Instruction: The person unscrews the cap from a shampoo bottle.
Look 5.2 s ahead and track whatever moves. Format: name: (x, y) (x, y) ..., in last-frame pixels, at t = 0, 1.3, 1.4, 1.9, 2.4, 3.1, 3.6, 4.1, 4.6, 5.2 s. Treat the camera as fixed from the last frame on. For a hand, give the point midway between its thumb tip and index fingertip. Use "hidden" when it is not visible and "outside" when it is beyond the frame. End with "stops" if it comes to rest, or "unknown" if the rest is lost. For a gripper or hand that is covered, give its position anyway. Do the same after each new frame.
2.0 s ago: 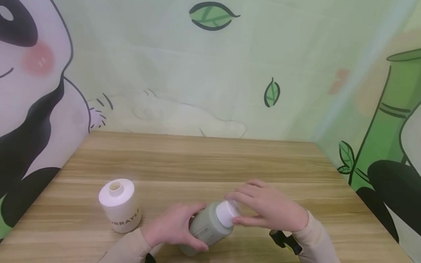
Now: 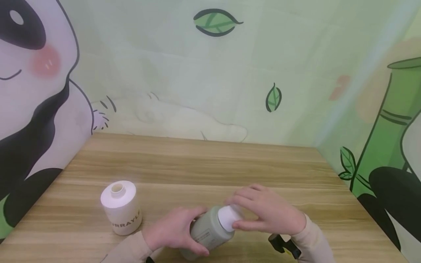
green shampoo bottle: (207, 232) (208, 233) (209, 232) (209, 229) (234, 196) (273, 178) (277, 189) (281, 190) (289, 189) (293, 189)
white bottle cap: (230, 218) (234, 217) (238, 215) (263, 195) (284, 187) (304, 188) (303, 196) (305, 198) stops
left hand: (209, 227) (210, 227) (209, 227) (211, 222) (236, 191) (274, 173) (278, 182) (281, 184) (286, 183) (290, 184)
right hand: (224, 208) (228, 211) (231, 207) (255, 192) (276, 184) (294, 184) (292, 192) (295, 194) stops

